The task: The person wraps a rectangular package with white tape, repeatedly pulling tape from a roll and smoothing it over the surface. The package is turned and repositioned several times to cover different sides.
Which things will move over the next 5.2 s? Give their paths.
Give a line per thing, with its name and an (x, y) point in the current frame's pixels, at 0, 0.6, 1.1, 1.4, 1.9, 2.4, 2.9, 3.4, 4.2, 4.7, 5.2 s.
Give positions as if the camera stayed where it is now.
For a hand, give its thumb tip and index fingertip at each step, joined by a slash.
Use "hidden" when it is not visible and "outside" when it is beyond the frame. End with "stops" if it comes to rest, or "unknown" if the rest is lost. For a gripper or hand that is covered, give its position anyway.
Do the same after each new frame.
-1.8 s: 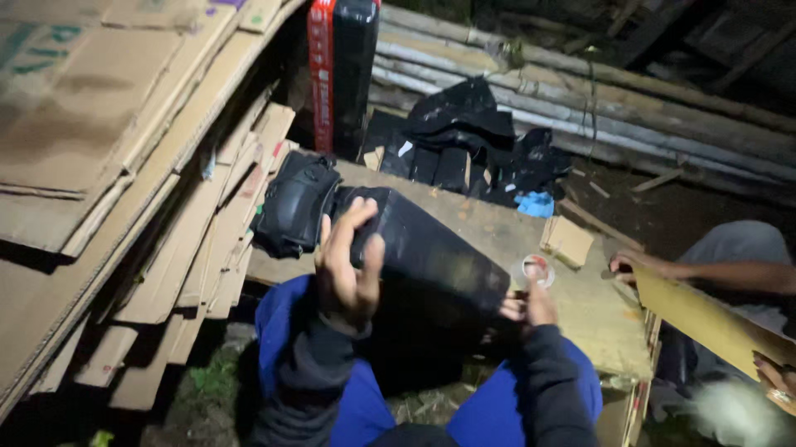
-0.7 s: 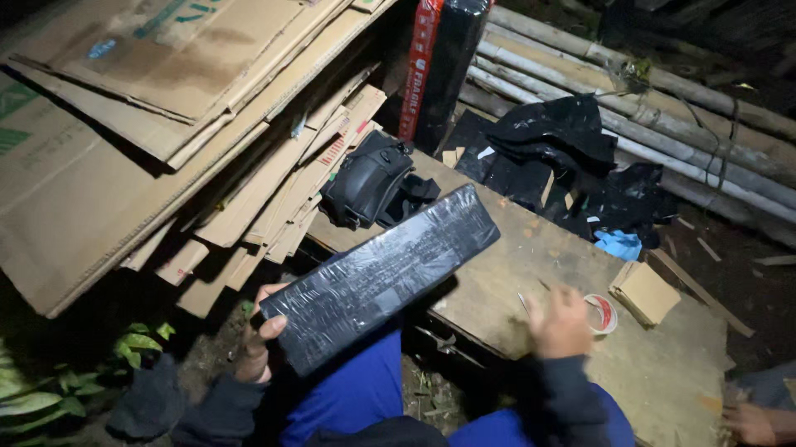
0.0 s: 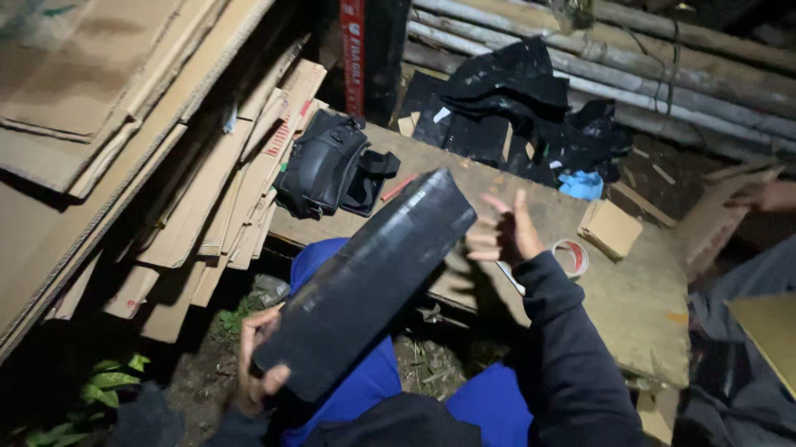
black plastic-wrapped rectangular package: (367, 286) (421, 278) (406, 273) (405, 269) (395, 268) (457, 242) (467, 252) (463, 246) stops
white tape roll: (431, 202) (431, 202) (431, 202) (431, 202) (414, 179) (354, 348) (480, 272) (524, 263) (484, 310) (467, 302) (460, 291)
knife with orange handle: (512, 278) (514, 285) (516, 290) (527, 294) (547, 301) (570, 310) stops
left hand: (289, 371)/(274, 314) (315, 269)/(354, 273) (399, 308)/(430, 243) (412, 311)/(444, 252) (396, 299)/(432, 242) (472, 247)/(467, 203) (492, 259)/(498, 208) (434, 254)/(423, 257) (468, 322)/(476, 281) (446, 306)/(453, 282) (441, 272)/(442, 270)
right hand: (505, 207)/(485, 208) (511, 294)/(501, 279) (528, 300)/(538, 293) (519, 251)/(529, 251) (424, 188)/(440, 172) (406, 361)/(402, 320) (477, 303)/(492, 279) (524, 293)/(551, 258) (495, 340)/(496, 298) (472, 326)/(476, 293) (496, 296)/(506, 268)

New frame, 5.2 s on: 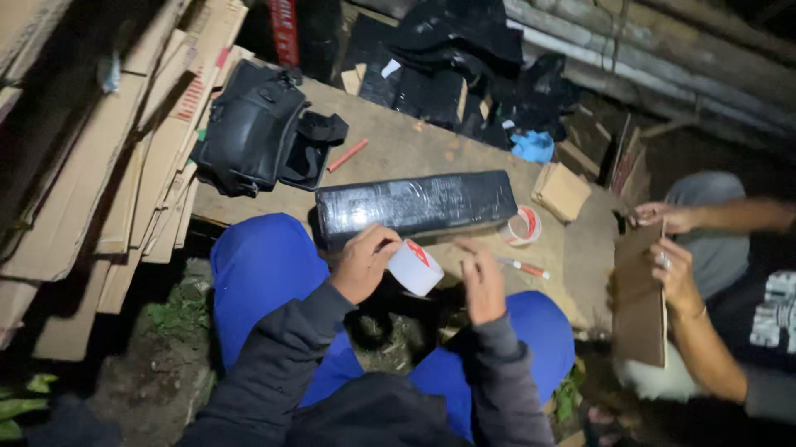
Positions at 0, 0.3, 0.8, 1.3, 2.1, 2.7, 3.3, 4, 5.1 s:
black plastic-wrapped rectangular package: (417, 207) (421, 209) (392, 211) (413, 219) (413, 219) (406, 220) (415, 222) (412, 226) (409, 227)
white tape roll: (414, 267) (407, 349) (395, 389) (419, 310) (412, 316) (448, 299) (454, 270) (452, 279) (456, 217)
left hand: (394, 248)/(394, 245) (410, 317)/(413, 316) (421, 366)/(417, 361) (415, 282)/(412, 279) (410, 282)/(419, 253) (397, 262)/(410, 205) (455, 212)/(449, 212) (432, 191)/(431, 165) (424, 263)/(419, 196)
right hand: (451, 270)/(462, 240) (423, 237)/(433, 185) (432, 190)/(452, 137) (412, 352)/(432, 273) (425, 288)/(418, 289) (462, 275)/(453, 281) (453, 272)/(454, 276) (464, 270)/(457, 287) (470, 211)/(460, 216)

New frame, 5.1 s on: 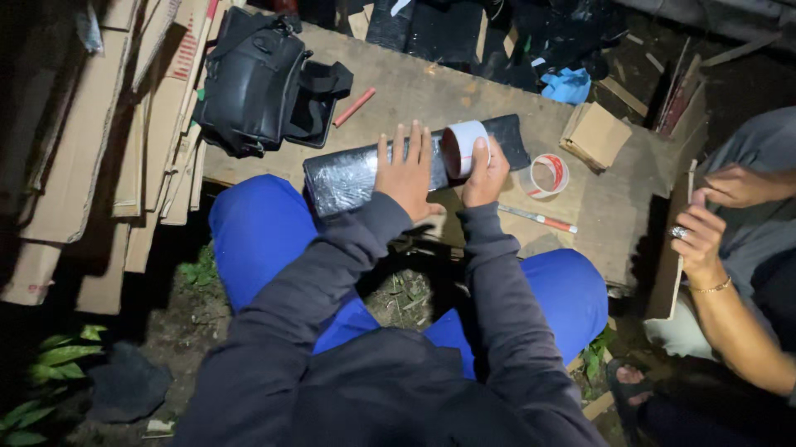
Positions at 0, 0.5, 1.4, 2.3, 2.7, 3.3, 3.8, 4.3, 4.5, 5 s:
black plastic-wrapped rectangular package: (417, 165) (414, 152) (419, 171) (411, 160) (417, 149) (414, 137) (405, 147) stops
white tape roll: (465, 149) (461, 133) (466, 164) (460, 184) (463, 127) (459, 189) (460, 203) (456, 209) stops
knife with orange handle: (537, 219) (537, 219) (537, 219) (537, 219) (537, 219) (537, 219) (537, 219) (521, 207) (496, 175) (464, 174)
left hand: (436, 204)/(424, 129) (431, 192)/(424, 111) (414, 189)/(436, 122) (426, 185)/(435, 121) (426, 174)/(429, 111) (493, 133)/(466, 88) (466, 214)/(456, 189) (461, 208)/(453, 191) (460, 210)/(456, 192) (461, 203)/(459, 189)
right hand: (482, 140)/(472, 148) (475, 137)/(473, 146) (476, 161)/(468, 148) (481, 173)/(467, 174) (480, 138)/(474, 143) (466, 203)/(464, 210) (481, 210)/(476, 211) (540, 213)/(545, 195) (530, 198)/(525, 179) (487, 184)/(473, 170)

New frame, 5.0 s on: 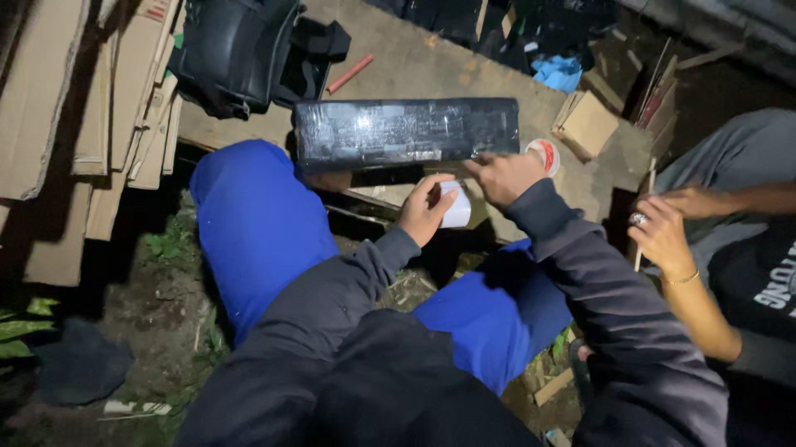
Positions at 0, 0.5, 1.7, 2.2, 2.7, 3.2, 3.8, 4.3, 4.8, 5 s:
black plastic-wrapped rectangular package: (407, 133) (407, 133) (394, 133) (404, 144) (405, 153) (409, 151) (441, 152) (466, 154) (454, 137) (454, 137)
white tape roll: (451, 204) (446, 203) (411, 300) (280, 114) (263, 76) (243, 99) (316, 113) (368, 186) (454, 197) (452, 186)
knife with orange handle: (466, 165) (455, 144) (430, 143) (478, 193) (511, 228) stops
left hand: (456, 194)/(453, 179) (450, 199)/(448, 175) (412, 306)/(413, 282) (240, 100)/(261, 87) (214, 82)/(233, 64) (214, 106)/(237, 90) (286, 110)/(293, 96) (352, 160)/(344, 135) (411, 110)/(372, 68) (409, 114)/(378, 70)
right hand: (484, 177)/(470, 161) (456, 163)/(486, 143) (431, 170)/(463, 128) (450, 202)/(481, 171) (505, 166)/(524, 156) (515, 119)/(539, 112) (413, 164)/(435, 121) (487, 187)/(506, 152) (456, 192)/(459, 207) (456, 180)/(457, 193)

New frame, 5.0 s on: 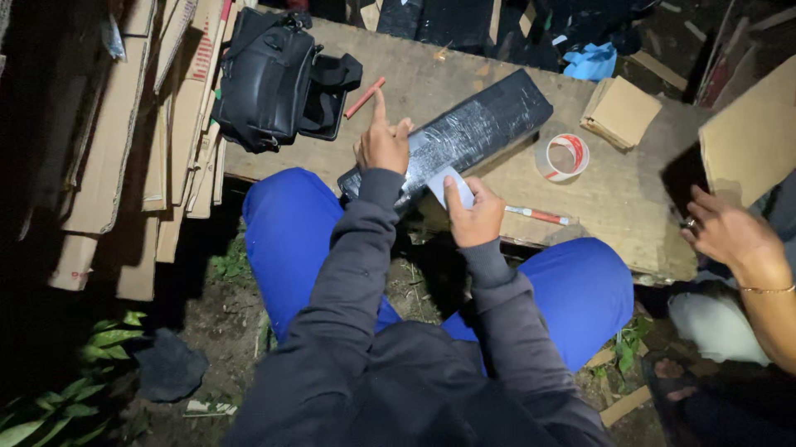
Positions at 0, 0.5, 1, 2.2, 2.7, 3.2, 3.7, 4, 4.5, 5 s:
black plastic-wrapped rectangular package: (448, 140) (459, 156) (460, 163) (434, 124) (434, 150) (426, 126) (457, 150) (347, 112) (455, 150) (436, 151)
white tape roll: (449, 189) (452, 202) (453, 207) (428, 183) (414, 153) (424, 181) (450, 199) (368, 168) (433, 155) (426, 158)
left hand: (406, 125)/(371, 88) (403, 139)/(394, 94) (417, 226)/(408, 135) (397, 181)/(378, 106) (388, 171)/(380, 109) (386, 179)/(377, 104) (343, 154)/(356, 85) (342, 179)/(332, 106) (421, 213)/(399, 137) (404, 204)/(382, 130)
right hand: (451, 182)/(457, 195) (454, 186)/(457, 196) (463, 200)/(461, 217) (434, 173)/(431, 180) (426, 147)/(413, 134) (429, 169)/(426, 178) (432, 179)/(430, 166) (378, 161)/(374, 161) (444, 157)/(436, 150) (441, 151)/(429, 160)

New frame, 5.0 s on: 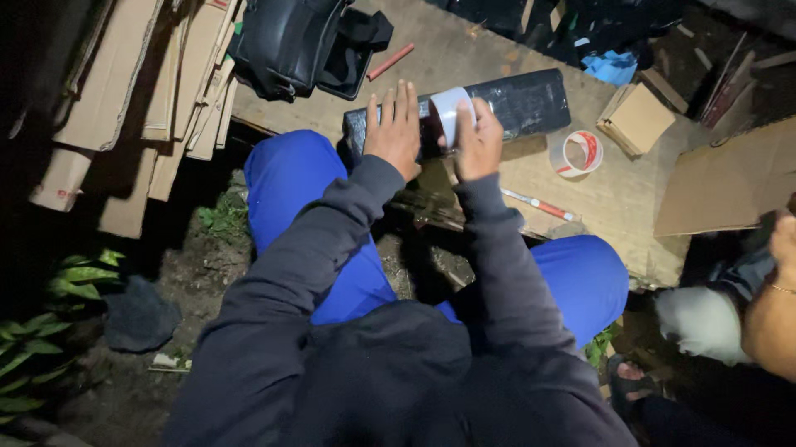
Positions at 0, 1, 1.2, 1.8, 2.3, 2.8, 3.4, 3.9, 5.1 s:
black plastic-wrapped rectangular package: (456, 117) (443, 109) (444, 123) (444, 123) (444, 123) (444, 123) (448, 119) (432, 128) (381, 124)
white tape roll: (449, 118) (442, 176) (450, 186) (443, 199) (450, 202) (450, 268) (434, 315) stops
knife with orange handle: (537, 204) (537, 204) (537, 204) (512, 189) (433, 149) (467, 146) (420, 127) hidden (556, 200)
left hand: (417, 167)/(408, 85) (467, 97)/(448, 52) (443, 173)/(429, 153) (444, 188)/(445, 175) (451, 194)/(449, 179) (467, 255)/(472, 240) (460, 304)/(462, 302) (455, 303)/(458, 299) (453, 303)/(456, 301)
right hand: (466, 112)/(451, 121) (451, 183)/(448, 186) (465, 192)/(457, 187) (533, 196)/(537, 186) (489, 170)/(467, 154) (478, 170)/(497, 144) (429, 174)/(453, 130) (472, 194)/(480, 147) (392, 164)/(384, 80)

